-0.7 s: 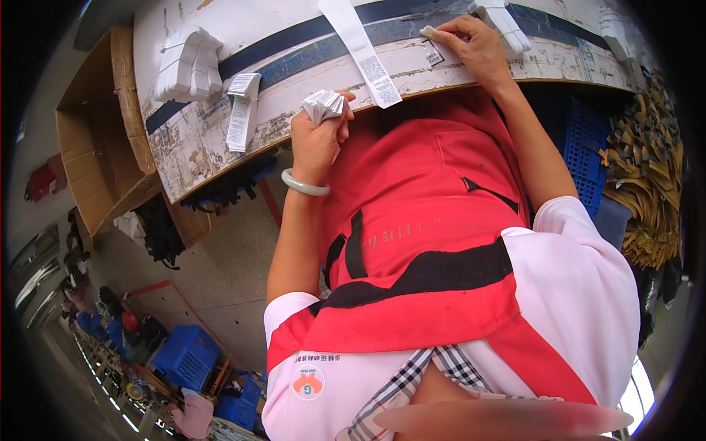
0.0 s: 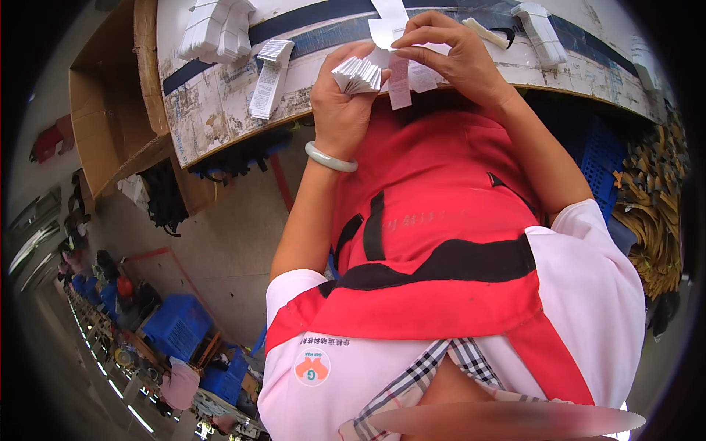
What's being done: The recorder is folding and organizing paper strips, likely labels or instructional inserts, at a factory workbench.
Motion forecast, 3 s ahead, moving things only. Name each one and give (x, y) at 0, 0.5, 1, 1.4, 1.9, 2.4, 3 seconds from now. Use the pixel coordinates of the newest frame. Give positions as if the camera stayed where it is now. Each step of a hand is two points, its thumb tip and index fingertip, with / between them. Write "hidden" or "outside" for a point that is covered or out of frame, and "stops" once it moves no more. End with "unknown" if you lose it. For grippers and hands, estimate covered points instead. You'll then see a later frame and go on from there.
white printed label strip: (395, 57) (395, 87) (392, 108) hidden hidden hidden hidden
white printed label strip: hidden (400, 29) (400, 29) (408, 43) (394, 88) (401, 103) hidden
left hand: (375, 68)/(374, 54) (386, 81)/(386, 67) (392, 77)/(400, 84) (387, 81)/(396, 82) (384, 81)/(379, 68) (387, 80)/(389, 77) (390, 80)/(399, 81)
right hand: (408, 52)/(401, 44) (406, 72)/(402, 63) (403, 83)/(402, 84) (406, 32)/(405, 23) (405, 67)/(400, 59) (407, 81)/(409, 81) (403, 33)/(404, 26)

